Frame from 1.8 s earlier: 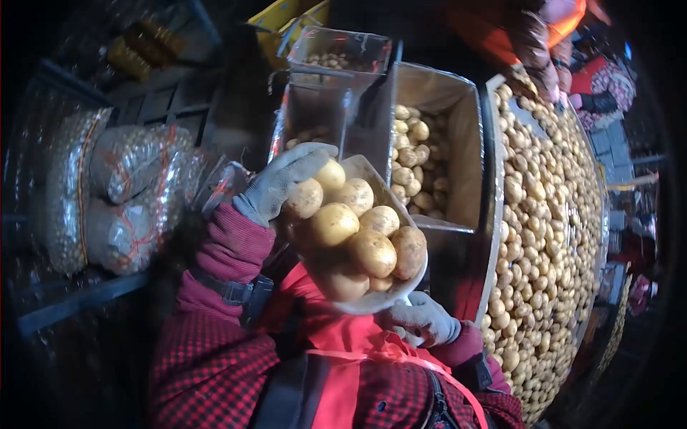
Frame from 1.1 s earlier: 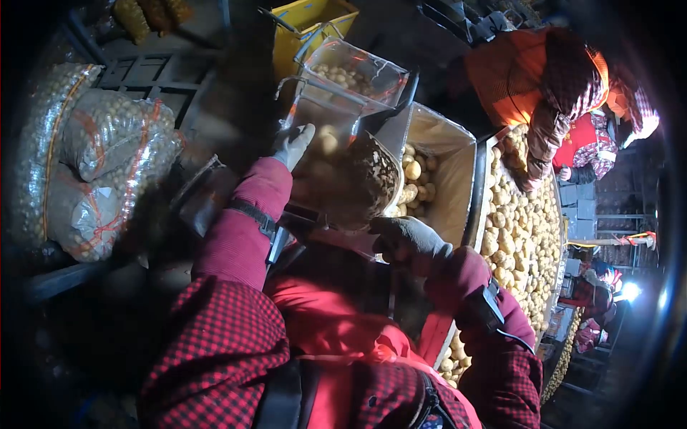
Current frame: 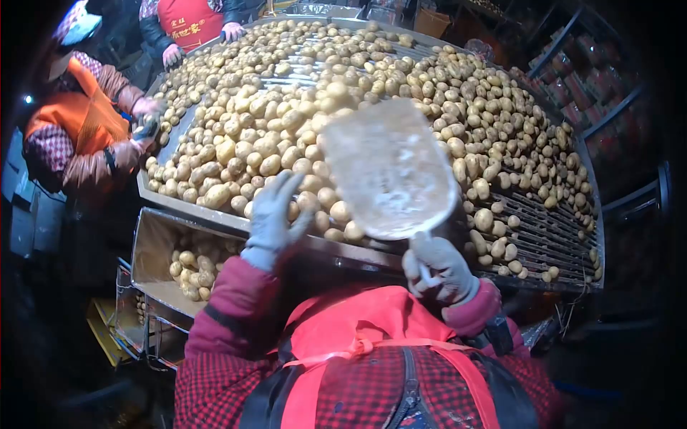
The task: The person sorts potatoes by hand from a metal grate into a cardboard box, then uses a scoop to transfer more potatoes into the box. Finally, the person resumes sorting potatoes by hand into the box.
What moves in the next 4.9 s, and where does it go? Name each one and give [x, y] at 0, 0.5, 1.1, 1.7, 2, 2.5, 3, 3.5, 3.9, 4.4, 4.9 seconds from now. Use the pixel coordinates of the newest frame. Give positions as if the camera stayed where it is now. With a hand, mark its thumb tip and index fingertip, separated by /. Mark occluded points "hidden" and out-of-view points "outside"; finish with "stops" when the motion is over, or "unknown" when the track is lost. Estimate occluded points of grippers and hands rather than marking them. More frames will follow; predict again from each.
metal scoop: [389, 172] [474, 146] [461, 135] [439, 119] [418, 122] [424, 116] [547, 183] [560, 222] [558, 243] [511, 217] [429, 117]
pair of potatoes: hidden hidden hidden [195, 240] [181, 357] hidden hidden hidden hidden hidden hidden
scoopful of potatoes: hidden hidden hidden hidden hidden hidden hidden hidden hidden [467, 200] [414, 107]
left hand: [305, 207]/[296, 174] [334, 125]/[329, 110] [351, 97]/[350, 85] [176, 229]/[181, 220] [166, 355]/[170, 351] [169, 301]/[149, 302] [389, 209]/[410, 188] [362, 120]/[363, 101] [454, 241]/[475, 229] [417, 180]/[430, 163] [287, 135]/[289, 112]
right hand: [418, 241]/[414, 266] [481, 194]/[475, 215] [464, 182]/[458, 201] [448, 177]/[439, 182] [425, 181]/[426, 156] [429, 168]/[423, 179] [529, 233]/[524, 235] [557, 268]/[553, 269] [575, 276]/[570, 292] [539, 239]/[537, 254] [449, 131]/[451, 146]

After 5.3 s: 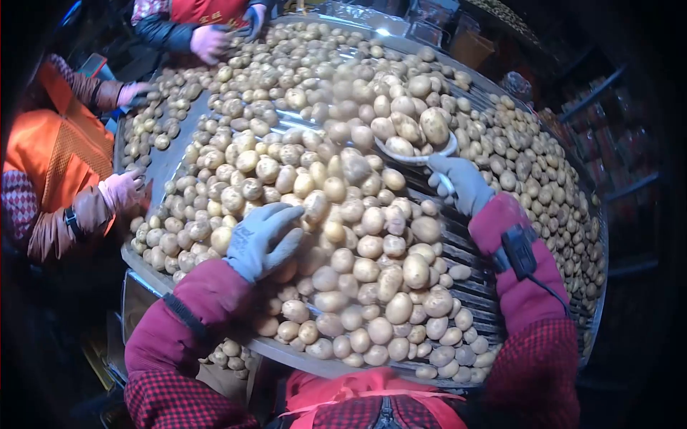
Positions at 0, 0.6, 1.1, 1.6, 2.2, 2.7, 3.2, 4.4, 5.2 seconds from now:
metal scoop: [416, 137] [415, 92] [494, 106] [508, 259] [506, 252] [502, 247] [500, 255] [563, 327] [558, 317]
scoopful of potatoes: [409, 118] [389, 94] hidden hidden hidden hidden hidden hidden hidden
pair of potatoes: hidden hidden hidden hidden [377, 115] [187, 326] [178, 387] hidden hidden
left hand: [297, 235]/[299, 210] [297, 235]/[300, 208] [304, 224]/[299, 203] [397, 123]/[401, 98] [383, 126]/[376, 105] [161, 318]/[172, 296] [160, 390]/[160, 379] [426, 330]/[462, 305] [411, 280]/[432, 250]
right hand: [431, 155]/[428, 169] [429, 106]/[432, 121] [518, 163]/[512, 171] [509, 312]/[498, 322] [503, 306]/[493, 314] [496, 302]/[490, 294] [496, 304]/[496, 288] [562, 368]/[557, 371] [562, 366]/[555, 371]

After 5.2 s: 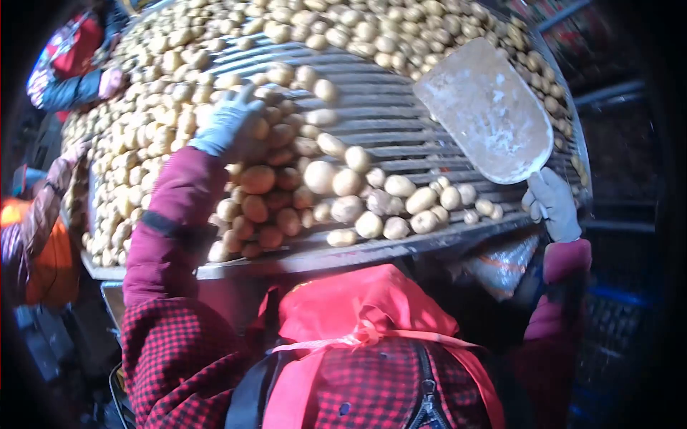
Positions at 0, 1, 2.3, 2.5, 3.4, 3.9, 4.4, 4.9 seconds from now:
metal scoop: [485, 113] [378, 82] [371, 82] [370, 83] [373, 83] [376, 84] [375, 77] [377, 75]
pair of potatoes: hidden hidden hidden [213, 153] [253, 182] [271, 196] [179, 265] [201, 386]
left hand: [258, 144]/[265, 108] [137, 289]/[139, 272] [254, 138]/[263, 118] [190, 133]/[213, 125] [273, 200]/[264, 187] [277, 202]/[275, 177] [151, 264]/[169, 233] [188, 392]/[188, 385]
right hand: [533, 176]/[529, 188] [419, 159]/[410, 131] [410, 132]/[400, 154] [409, 129]/[399, 152] [407, 131]/[397, 145] [408, 130]/[397, 146] [413, 141]/[402, 136] [422, 137]/[417, 125]

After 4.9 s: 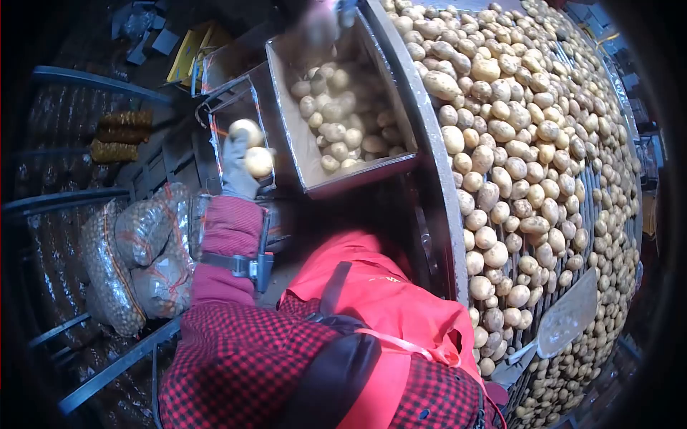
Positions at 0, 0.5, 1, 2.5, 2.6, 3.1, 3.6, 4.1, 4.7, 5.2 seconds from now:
round yellow potato: hidden hidden hidden [504, 204] [504, 204] [508, 200] [435, 126] [332, 96] [226, 137] hidden
left hand: [239, 132]/[245, 128] [331, 98]/[325, 74] [509, 305]/[527, 310] [519, 185]/[518, 187] [520, 185]/[519, 186] [527, 180]/[525, 185] [434, 117]/[441, 94] [312, 77]/[336, 70] [232, 136]/[217, 121] [267, 90]/[255, 77]
right hand: [523, 354]/[528, 346] [532, 352]/[525, 341] [537, 353]/[529, 341] [535, 353]/[527, 343] [534, 352]/[528, 342] [534, 350]/[530, 340] [533, 344]/[532, 335] [530, 343]/[530, 335] [527, 350]/[538, 344] [532, 337]/[535, 331]

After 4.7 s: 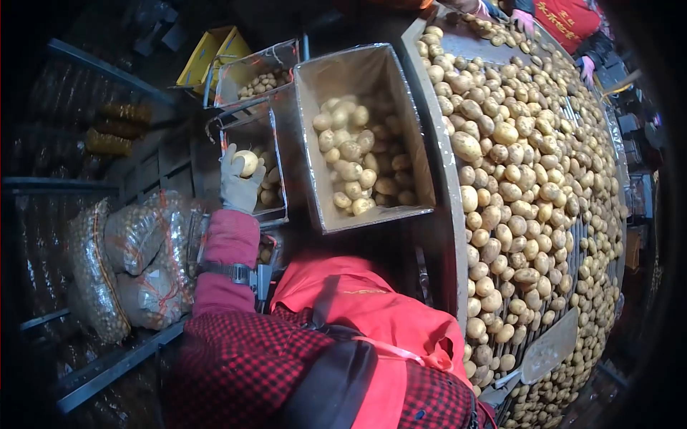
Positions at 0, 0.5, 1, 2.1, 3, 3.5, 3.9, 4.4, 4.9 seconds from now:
metal scoop: [550, 347] [555, 350] [537, 397] outside [521, 367] [583, 274] [609, 208] [599, 299] [502, 374]
scoopful of potatoes: hidden hidden [453, 364] [453, 364] [506, 305] [564, 237] [581, 182] hidden hidden
left hand: [253, 164]/[238, 145] [298, 123]/[285, 105] [492, 269]/[515, 256] [496, 343]/[515, 336] [508, 337]/[527, 342] [554, 204]/[573, 190] [553, 193]/[572, 178] [552, 192]/[570, 176] [552, 191]/[568, 175]
right hand: [510, 378]/[520, 373] [516, 367]/[518, 363] outside/[498, 427] outside [503, 396]/[492, 396] [566, 296]/[560, 299] [589, 231]/[588, 234] [571, 352]/[572, 351] outside

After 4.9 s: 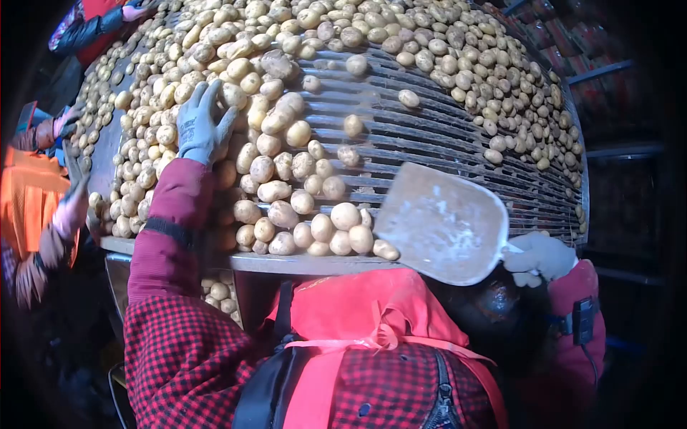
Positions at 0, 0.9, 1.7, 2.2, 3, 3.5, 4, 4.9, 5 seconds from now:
metal scoop: [442, 225] [313, 137] [400, 62] [414, 135] [443, 137] [442, 142] [451, 140] [451, 151] [451, 151]
scoopful of potatoes: [322, 223] [256, 110] hidden hidden hidden hidden hidden hidden hidden
small oval potato: hidden hidden hidden hidden [434, 128] [427, 124] [445, 154] stops
small round potato: hidden hidden hidden hidden hidden [436, 156] [457, 166] stops
left hand: [233, 109]/[218, 81] [283, 170]/[288, 132] [204, 123]/[190, 99] [264, 103]/[264, 85] [366, 108]/[369, 85] [419, 143]/[428, 104] [330, 235]/[332, 205] [319, 237]/[316, 223] [341, 240]/[339, 218]
right hand: [509, 263]/[509, 269] [347, 193]/[348, 198] [423, 143]/[431, 142] [441, 214]/[440, 222] [453, 200]/[445, 213] [459, 197]/[447, 215] [476, 195]/[464, 203] [390, 221]/[372, 205] [372, 234]/[356, 209]

